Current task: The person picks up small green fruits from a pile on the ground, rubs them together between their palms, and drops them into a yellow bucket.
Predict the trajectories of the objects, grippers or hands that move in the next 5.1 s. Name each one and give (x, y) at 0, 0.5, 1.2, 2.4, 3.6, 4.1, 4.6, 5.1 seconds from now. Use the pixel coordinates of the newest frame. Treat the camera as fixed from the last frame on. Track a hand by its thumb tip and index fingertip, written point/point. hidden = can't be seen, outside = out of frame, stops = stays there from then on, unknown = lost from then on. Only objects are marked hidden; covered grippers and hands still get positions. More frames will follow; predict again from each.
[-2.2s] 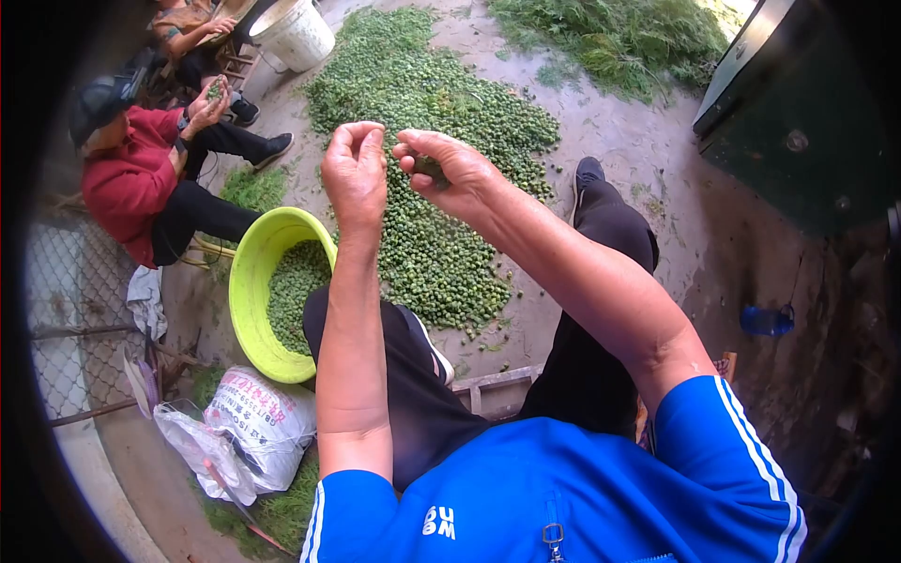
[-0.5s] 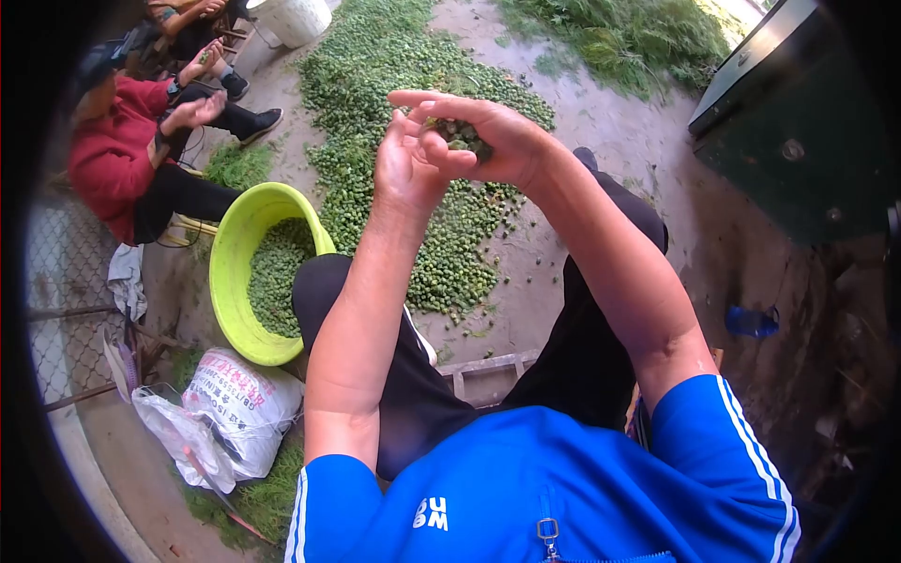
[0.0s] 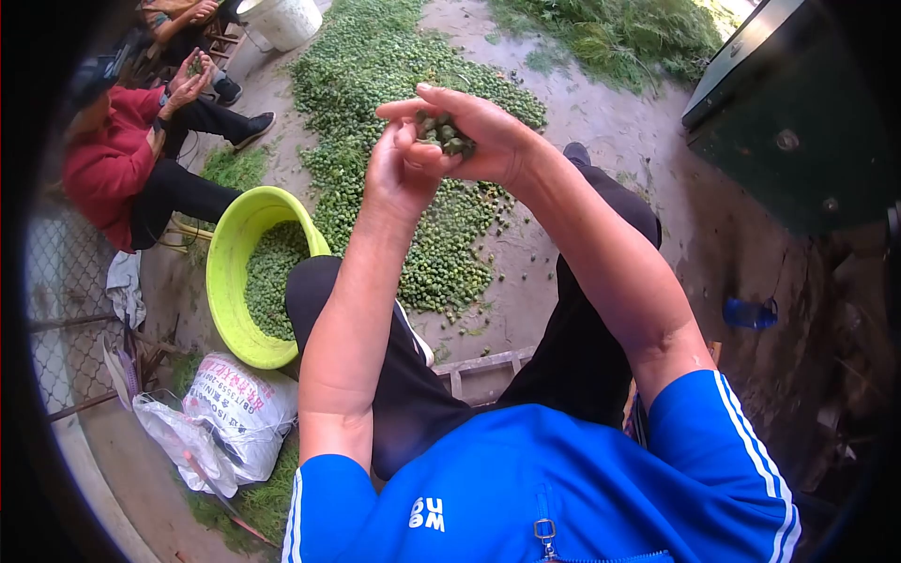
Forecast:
handful of small green fruits: (443, 134) (452, 117) (446, 130) (462, 91) (445, 110) (449, 100) (441, 97) (443, 113)
left hand: (398, 109)/(417, 112) (408, 107)/(429, 108) (385, 100)/(388, 101) (204, 195)/(215, 188) (451, 128)/(451, 96) (402, 103)/(410, 86) (417, 103)/(418, 89) (463, 122)/(440, 100)
right hand: (421, 94)/(383, 113) (432, 85)/(382, 98) (413, 93)/(412, 99) (481, 63)/(444, 50) (472, 65)/(418, 67) (477, 69)/(428, 63) (480, 58)/(420, 54) (473, 71)/(427, 71)

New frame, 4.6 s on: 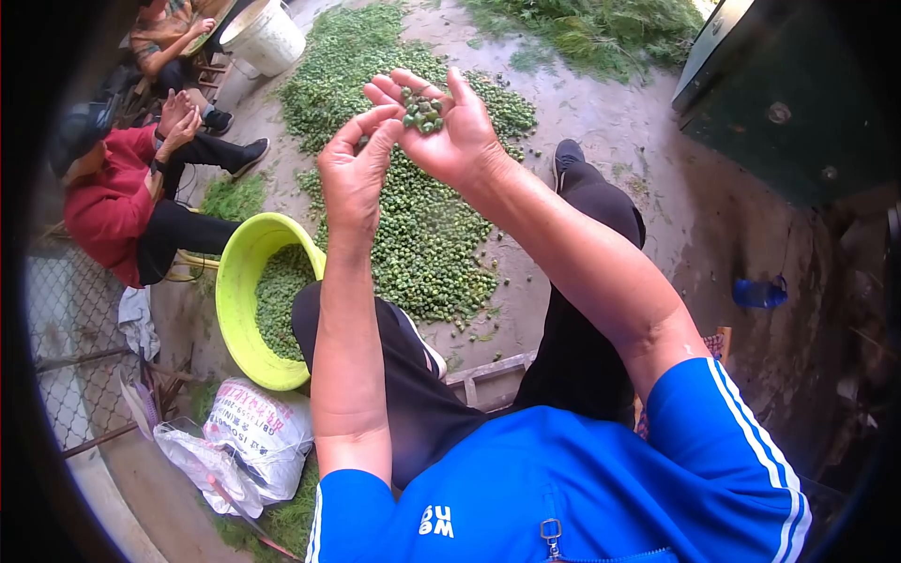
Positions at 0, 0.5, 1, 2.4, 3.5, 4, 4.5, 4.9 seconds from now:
handful of small green fruits: (421, 113) (425, 129) (422, 132) (421, 113) (412, 138) (409, 137) (408, 145) (405, 143)
left hand: (396, 123)/(396, 109) (444, 136)/(419, 117) (421, 138)/(411, 124) (277, 161)/(290, 158) (391, 147)/(391, 127) (416, 148)/(404, 128) (426, 152)/(408, 134) (417, 148)/(405, 127)
right hand: (455, 70)/(396, 73) (450, 83)/(405, 88) (442, 94)/(402, 96) (443, 75)/(392, 75) (399, 107)/(374, 101) (399, 105)/(375, 101) (398, 104)/(375, 103) (408, 104)/(379, 97)

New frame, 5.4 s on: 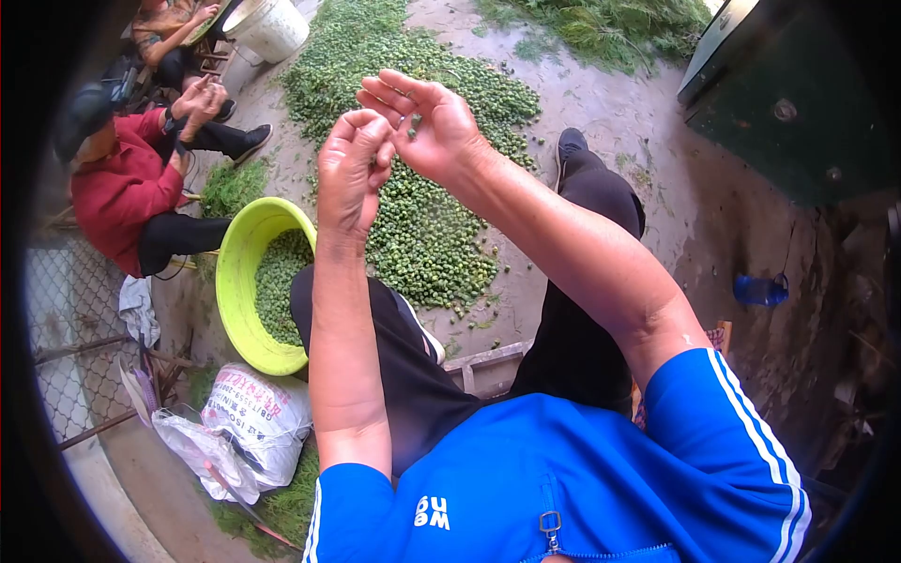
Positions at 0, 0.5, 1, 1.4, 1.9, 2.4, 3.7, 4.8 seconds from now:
handful of small green fruits: (412, 125) (372, 140) (364, 137) (224, 264) hidden hidden hidden hidden
handful of small green fruits: hidden hidden hidden hidden hidden hidden (374, 148) (395, 116)
left hand: (379, 125)/(380, 115) (375, 127)/(384, 114) (327, 126)/(361, 95) (184, 263)/(206, 233) (165, 220)/(177, 199) (381, 242)/(383, 252) (340, 136)/(359, 122) (403, 131)/(388, 84)
right hand: (411, 80)/(382, 75) (415, 81)/(387, 78) (521, 25)/(526, 4) (511, 44)/(509, 23) (481, 69)/(471, 54) (472, 96)/(466, 88) (431, 109)/(407, 121) (400, 82)/(380, 78)

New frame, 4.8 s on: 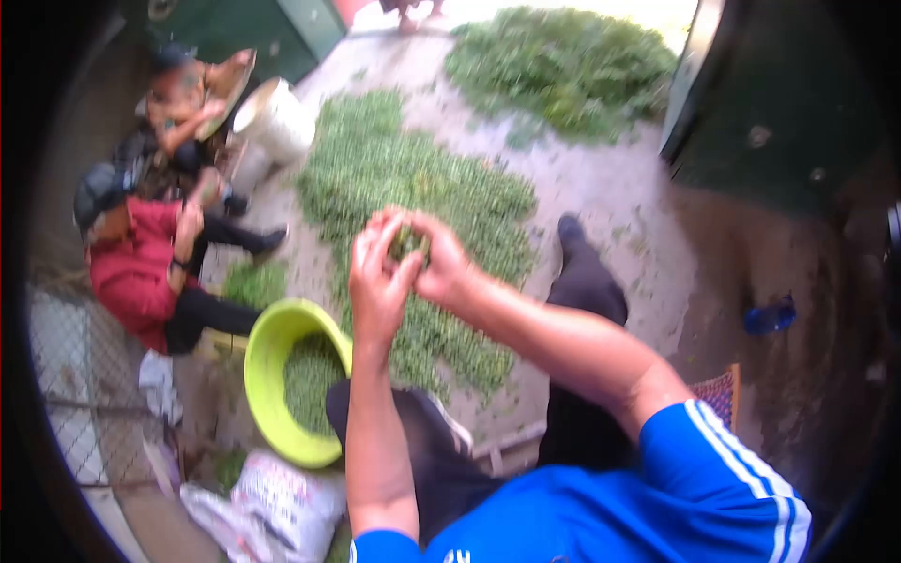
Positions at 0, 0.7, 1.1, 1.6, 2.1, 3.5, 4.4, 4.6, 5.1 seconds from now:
handful of small green fruits: (408, 245) (424, 248) (414, 239) (417, 241) (417, 239) (423, 240) (418, 235) stops
left hand: (417, 260)/(399, 220) (402, 255)/(396, 240) (402, 259)/(398, 237) (383, 247)/(382, 231) (409, 262)/(403, 248) (425, 261)/(419, 247) (361, 276)/(369, 265) (379, 272)/(387, 258) (257, 322)/(264, 312)
right hand: (409, 214)/(392, 211) (418, 221)/(400, 216) (418, 211)/(395, 208) (420, 213)/(394, 209) (422, 209)/(399, 205) (421, 215)/(400, 214) (420, 211)/(400, 209) (419, 208)/(397, 206) (422, 195)/(392, 191)

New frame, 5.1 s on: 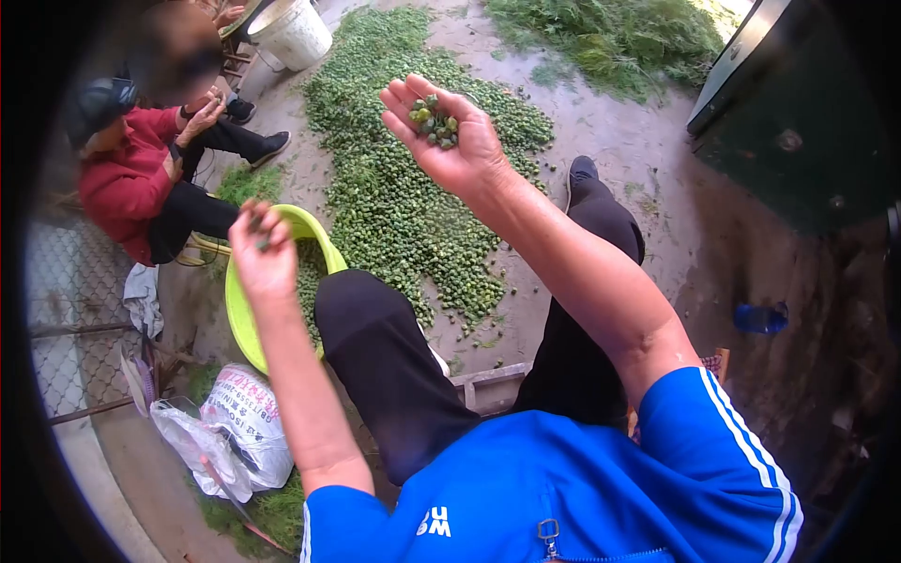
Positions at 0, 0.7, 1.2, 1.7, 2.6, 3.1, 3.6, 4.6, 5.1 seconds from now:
handful of small green fruits: (434, 122) (429, 156) (416, 171) (421, 164) (423, 164) (426, 160) stops
left hand: (241, 212)/(250, 201) (411, 161)/(423, 125) (402, 185)/(396, 163) (320, 159)/(329, 133) (378, 159)/(383, 149) (406, 170)/(400, 161) (412, 172)/(409, 156) (248, 237)/(243, 225) (407, 160)/(407, 141)
right hand: (445, 88)/(413, 79) (435, 121)/(401, 124) (419, 136)/(388, 139) (422, 130)/(384, 133) (425, 124)/(385, 126) (429, 121)/(388, 123) (426, 122)/(385, 127) (434, 112)/(373, 117) (439, 111)/(385, 120)

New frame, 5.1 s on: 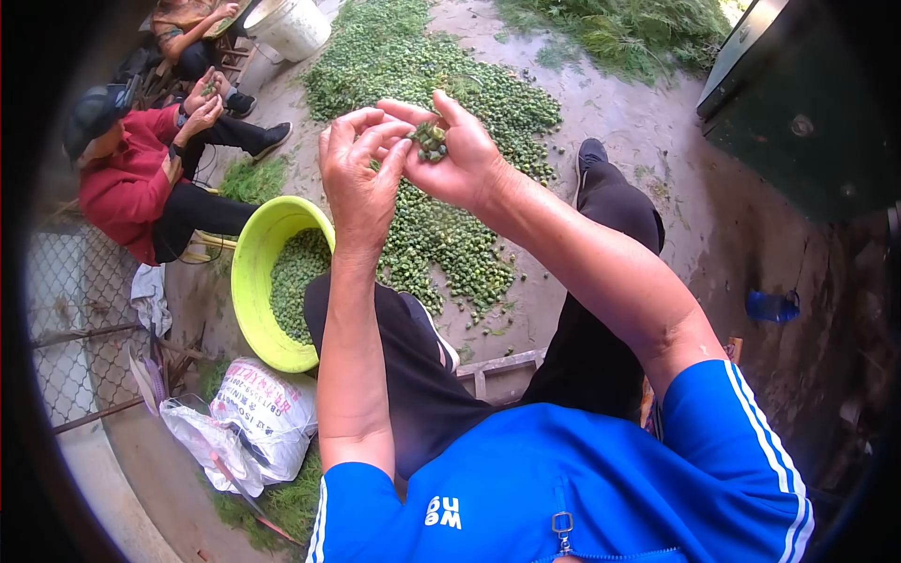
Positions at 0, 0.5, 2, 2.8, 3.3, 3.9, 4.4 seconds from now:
handful of small green fruits: (428, 141) (426, 149) (453, 117) (437, 146) (412, 156) hidden hidden
left hand: (407, 146)/(406, 126) (391, 157)/(388, 139) (470, 121)/(452, 107) (465, 136)/(458, 129) (389, 124)/(420, 111) (447, 136)/(443, 125) (452, 137)/(452, 129)
right hand: (440, 94)/(383, 106) (433, 102)/(379, 112) (484, 76)/(418, 76) (487, 80)/(425, 82) (490, 80)/(432, 78) (472, 78)/(411, 86) (478, 78)/(417, 85)

